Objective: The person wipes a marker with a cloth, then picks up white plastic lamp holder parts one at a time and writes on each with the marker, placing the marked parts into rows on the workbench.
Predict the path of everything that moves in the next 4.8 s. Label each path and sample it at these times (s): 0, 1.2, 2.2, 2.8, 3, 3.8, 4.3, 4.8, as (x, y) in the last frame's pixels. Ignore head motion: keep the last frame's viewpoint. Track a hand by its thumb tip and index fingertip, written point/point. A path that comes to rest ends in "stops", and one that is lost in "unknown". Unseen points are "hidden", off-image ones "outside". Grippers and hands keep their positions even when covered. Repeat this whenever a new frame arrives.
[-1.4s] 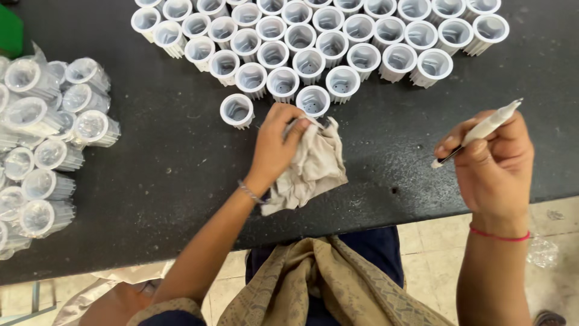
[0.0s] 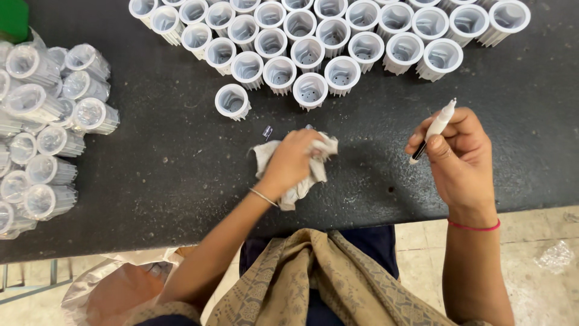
off-white cloth rag: (297, 168) (300, 137) (293, 153) (289, 156) (292, 128) (280, 177) (274, 187) (273, 180)
white and black marker: (433, 131) (418, 117) (410, 115) (411, 123) (406, 128) (371, 138) (367, 142) (363, 136)
left hand: (314, 151)/(318, 136) (303, 137)/(308, 114) (282, 154)/(299, 143) (281, 152)/(296, 145) (288, 124)/(300, 113) (287, 172)/(291, 160) (272, 180)/(270, 140) (270, 185)/(278, 160)
right hand: (433, 139)/(433, 130) (418, 124)/(418, 115) (410, 124)/(410, 115) (410, 130)/(411, 125) (407, 137)/(407, 129) (371, 141)/(369, 133) (367, 146)/(365, 138) (362, 139)/(360, 131)

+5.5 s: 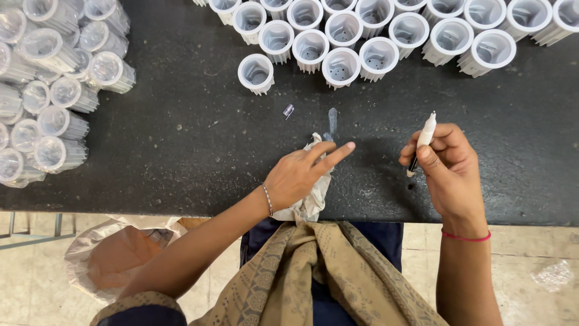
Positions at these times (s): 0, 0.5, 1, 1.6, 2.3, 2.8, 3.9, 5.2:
off-white cloth rag: (310, 188) (312, 194) (310, 195) (287, 175) (250, 156) (252, 162) (262, 168) (266, 161)
white and black marker: (422, 144) (422, 155) (416, 156) (350, 153) (279, 156) (270, 165) (284, 171) (287, 162)
left hand: (320, 170)/(350, 144) (322, 179)/(358, 163) (331, 200)/(337, 165) (276, 169)/(288, 153) (228, 134)/(248, 122) (242, 143)/(256, 130) (253, 140)/(265, 136) (253, 137)/(272, 123)
right hand: (421, 149)/(420, 138) (420, 159)/(420, 149) (416, 160)/(412, 149) (354, 150)/(342, 148) (280, 154)/(276, 155) (266, 157)/(266, 160) (281, 164)/(277, 170) (291, 161)/(288, 176)

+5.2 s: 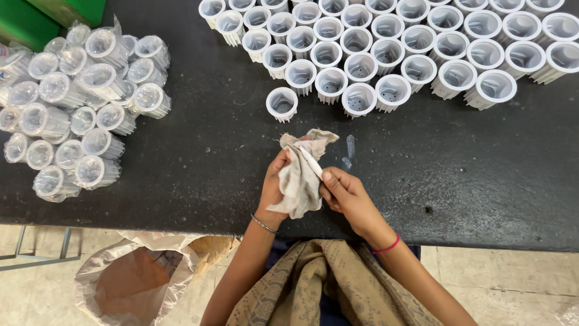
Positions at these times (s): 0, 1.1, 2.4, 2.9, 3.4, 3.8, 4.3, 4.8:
left hand: (290, 152)/(306, 141) (296, 157)/(307, 156) (285, 151)/(300, 148) (284, 152)/(298, 149) (285, 158)/(294, 154) stops
right hand: (325, 174)/(321, 188) (323, 184)/(324, 175) (323, 176)/(311, 189) (318, 177)/(307, 187) (314, 183)/(317, 177) (314, 184)/(321, 177) (313, 181)/(320, 175) (314, 178)/(313, 173)

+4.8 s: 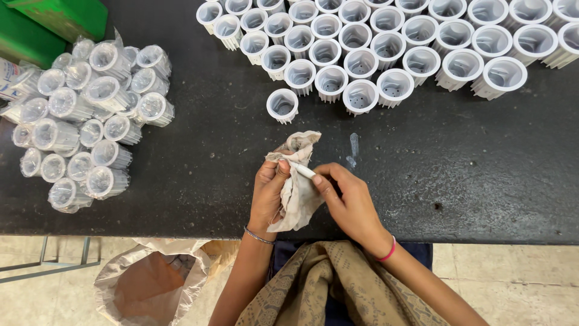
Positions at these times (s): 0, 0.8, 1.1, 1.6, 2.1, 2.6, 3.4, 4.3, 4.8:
right hand: (315, 180)/(315, 175) (312, 184)/(318, 175) (316, 180)/(311, 190) (316, 179)/(316, 184) (314, 180)/(317, 172) (317, 181)/(310, 195) (319, 178)/(311, 191) (311, 176)/(307, 194) (306, 180)/(312, 177)

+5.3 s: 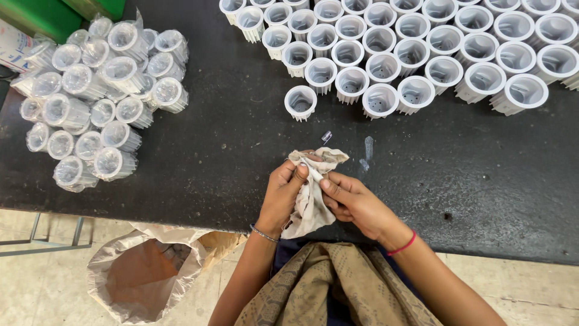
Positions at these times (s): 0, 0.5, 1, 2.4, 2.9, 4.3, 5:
off-white cloth rag: (311, 191) (312, 188) (309, 180) (300, 172) (333, 156) (360, 165) (354, 172)
white and black marker: (326, 185) (323, 179) (314, 170) (457, 153) stops
left hand: (304, 165)/(317, 161) (300, 165)/(310, 164) (290, 162)/(302, 157) (287, 149)/(294, 148) (306, 161)/(307, 143) (271, 164)/(319, 150) (283, 155)/(340, 152)
right hand: (326, 182)/(329, 196) (322, 185)/(323, 174) (319, 187)/(312, 163) (416, 167)/(427, 153) (321, 200)/(315, 158) (382, 137)/(362, 143) (357, 148)/(348, 149)

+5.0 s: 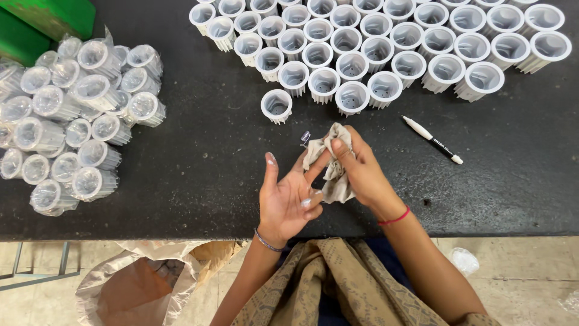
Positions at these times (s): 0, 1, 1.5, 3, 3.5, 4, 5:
off-white cloth rag: (335, 163) (326, 152) (308, 171) (330, 132) (303, 122) (309, 120) (312, 154)
small clear purple cap: (305, 137) (305, 137) (305, 137) (295, 130) (243, 135) hidden hidden
white plastic lamp holder: (277, 106) (277, 106) (277, 106) (277, 106) (277, 106) (277, 106) (238, 103)
left hand: (265, 152)/(319, 145) (293, 193)/(291, 132) (312, 171)/(324, 137) (300, 135)/(292, 126) (245, 139)/(238, 136) (279, 115)/(244, 74) (245, 112)/(209, 74)
right hand: (336, 140)/(327, 142) (330, 161)/(324, 149) (320, 187)/(308, 166) (333, 146)/(321, 133) (306, 133)/(295, 117) (307, 130)/(302, 115) (312, 170)/(301, 151)

